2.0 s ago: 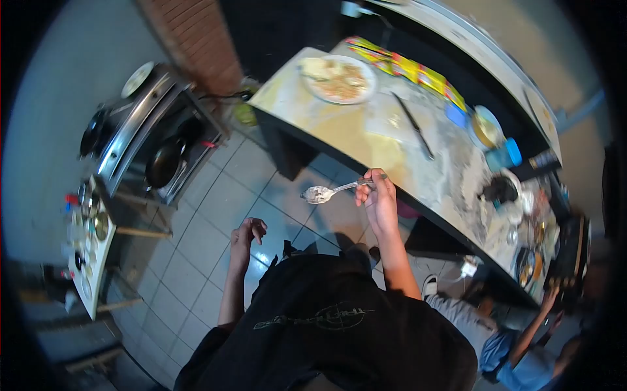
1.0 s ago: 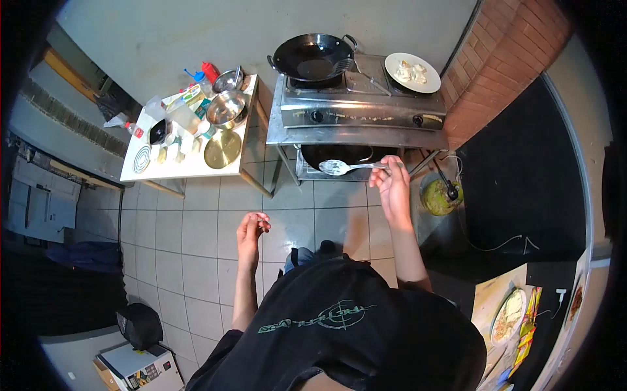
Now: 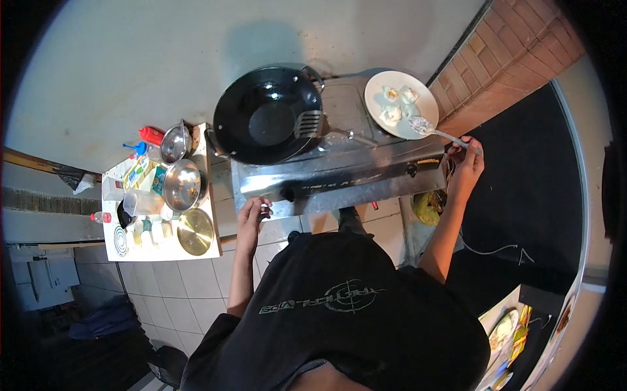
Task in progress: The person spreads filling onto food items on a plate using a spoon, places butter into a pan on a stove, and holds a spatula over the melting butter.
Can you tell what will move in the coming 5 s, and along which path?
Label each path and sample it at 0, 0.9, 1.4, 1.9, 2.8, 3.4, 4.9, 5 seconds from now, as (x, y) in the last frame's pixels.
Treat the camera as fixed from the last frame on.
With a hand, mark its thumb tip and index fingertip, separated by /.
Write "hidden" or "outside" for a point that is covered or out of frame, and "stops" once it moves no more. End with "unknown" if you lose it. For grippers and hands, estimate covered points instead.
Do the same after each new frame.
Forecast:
metal spoon: (437, 133) (425, 84) (418, 84) (416, 76) (414, 80) (412, 82) (401, 91) (399, 91)
small batter-coated food piece: (391, 94) (391, 94) (391, 94) (391, 94) (391, 94) (389, 93) (371, 96) (369, 95)
left hand: (257, 198)/(267, 201) (317, 182)/(325, 186) (333, 244)/(328, 243) (336, 245)/(336, 246) (331, 242)/(328, 242) (329, 242)/(326, 243) (327, 240)/(324, 242) (328, 236)/(327, 239)
right hand: (475, 140)/(463, 138) (445, 84)/(437, 84) (440, 82)/(433, 82) (428, 67)/(423, 68) (424, 66)/(420, 72) (423, 71)/(418, 75) (416, 83)/(409, 87) (414, 82)/(406, 86)

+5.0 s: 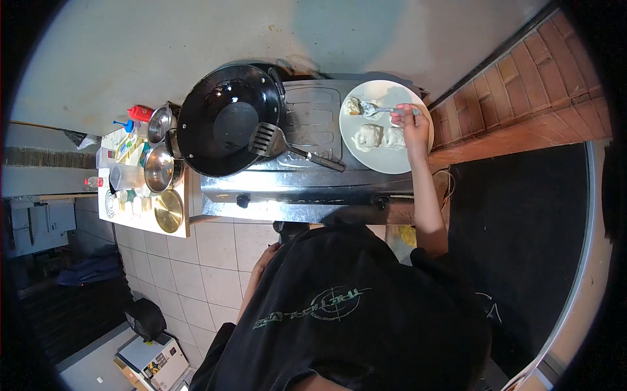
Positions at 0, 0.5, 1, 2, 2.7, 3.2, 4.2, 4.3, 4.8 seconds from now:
metal spoon: (385, 109) (385, 111) (385, 111) (382, 110) (381, 108) (385, 107) (388, 107) (391, 99) (351, 96)
left hand: (286, 243)/(286, 243) (284, 230)/(280, 227) (345, 144)/(343, 125) (366, 137)/(359, 114) (329, 130)/(322, 119) (331, 123)/(329, 114) (314, 165)/(315, 167) (316, 168)/(316, 171) (309, 175)/(311, 179)
right hand: (407, 102)/(397, 105) (408, 98)/(399, 102) (407, 100)/(399, 104) (405, 98)/(396, 103) (403, 93)/(394, 99) (408, 95)/(400, 99) (408, 91)/(401, 97) (412, 89)/(404, 93) (367, 90)/(359, 88)

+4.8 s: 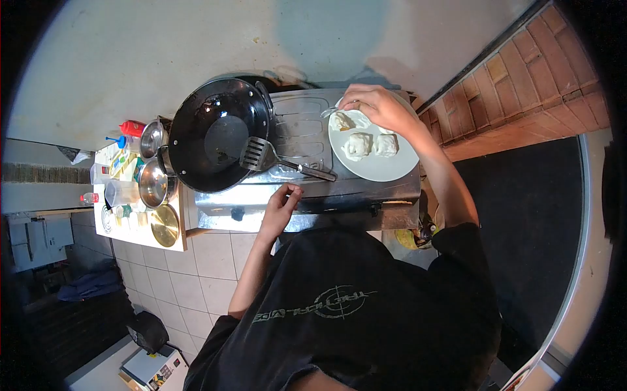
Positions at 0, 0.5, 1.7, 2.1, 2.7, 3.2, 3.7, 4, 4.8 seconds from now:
metal spoon: (338, 109) (360, 98) (373, 116) (370, 115) (372, 113) (377, 111) (382, 110) (383, 115) (380, 117)
left hand: (300, 188)/(303, 191) (296, 193)/(300, 195) (329, 141)/(330, 126) (330, 133)/(331, 121) (328, 128)/(330, 120) (329, 132)/(331, 124) (336, 131)/(339, 118) (339, 132)/(339, 120) (334, 127)/(334, 118)
right hand: (354, 101)/(346, 100) (373, 77)/(370, 85) (393, 94)/(386, 102) (390, 95)/(382, 103) (395, 97)/(387, 103) (398, 94)/(391, 100) (403, 94)/(397, 101) (405, 99)/(400, 105) (404, 106)/(396, 111)

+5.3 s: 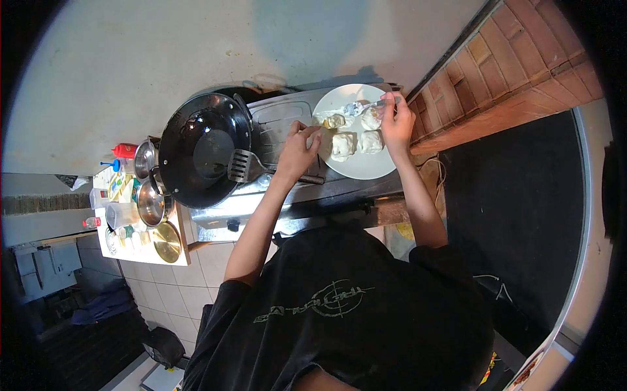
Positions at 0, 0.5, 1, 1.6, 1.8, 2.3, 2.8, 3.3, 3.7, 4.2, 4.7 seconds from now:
metal spoon: (368, 106) (364, 114) (363, 113) (372, 107) (366, 112) (357, 110) (354, 109) (355, 110) (345, 102) (248, 117) (214, 126)
small batter-coated food piece: (334, 121) (331, 123) (326, 120) (331, 120) (331, 120) (326, 117) (325, 117) (324, 117) (309, 108) (226, 136) (212, 145)
left hand: (320, 132)/(320, 125) (324, 132)/(322, 122) (318, 132)/(315, 125) (319, 129)/(317, 122) (323, 130)/(321, 123) (325, 130)/(321, 124) (324, 130)/(319, 123) (317, 128)/(316, 119) (297, 129)/(296, 114) (216, 156)/(213, 144) (202, 151)/(202, 150)
right hand: (389, 94)/(384, 98) (387, 96)/(379, 104) (389, 100)/(381, 106) (390, 91)/(385, 96) (386, 94)/(381, 100) (380, 94)/(372, 99) (377, 90)/(369, 96) (384, 96)/(374, 101) (382, 85)/(369, 92) (262, 87)/(258, 98) (206, 106)/(211, 114)

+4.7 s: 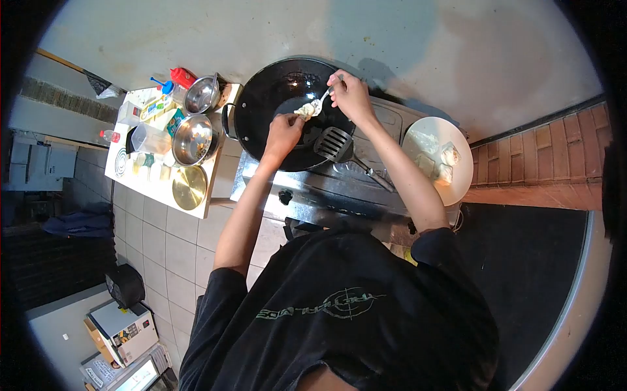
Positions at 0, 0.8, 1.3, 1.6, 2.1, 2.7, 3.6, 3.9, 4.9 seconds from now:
metal spoon: (324, 96) (330, 88) (399, 131) (448, 179) (473, 188) (463, 168) stops
left hand: (301, 113)/(296, 112) (218, 190)/(218, 185) (224, 185)/(227, 182) (234, 174)/(237, 170) (299, 201)/(300, 196) (312, 212)/(313, 207) stops
right hand: (332, 74)/(330, 83) (342, 65)/(339, 73) (440, 137)/(430, 134) (478, 199)/(470, 194) (492, 208)/(486, 201) (477, 182)/(475, 178) (476, 189)/(481, 186) (478, 191)/(484, 188) (472, 193)/(465, 198)

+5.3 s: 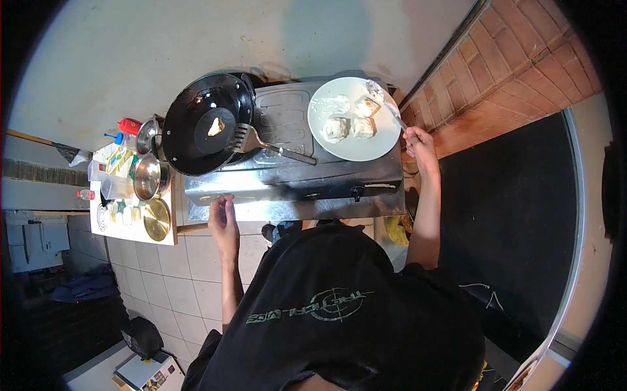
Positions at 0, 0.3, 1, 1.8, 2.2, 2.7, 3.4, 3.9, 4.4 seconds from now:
metal spoon: (389, 108) (379, 114) (379, 111) (394, 112) (391, 110) (379, 110) (396, 102) (391, 104) (377, 89)
right hand: (408, 125)/(404, 134) (401, 130)/(398, 136) (402, 126)/(398, 132) (415, 130)/(418, 140) (406, 127)/(409, 137) (396, 124)/(393, 136) (415, 118)/(408, 129) (417, 114)/(412, 128) (398, 80)/(403, 87)

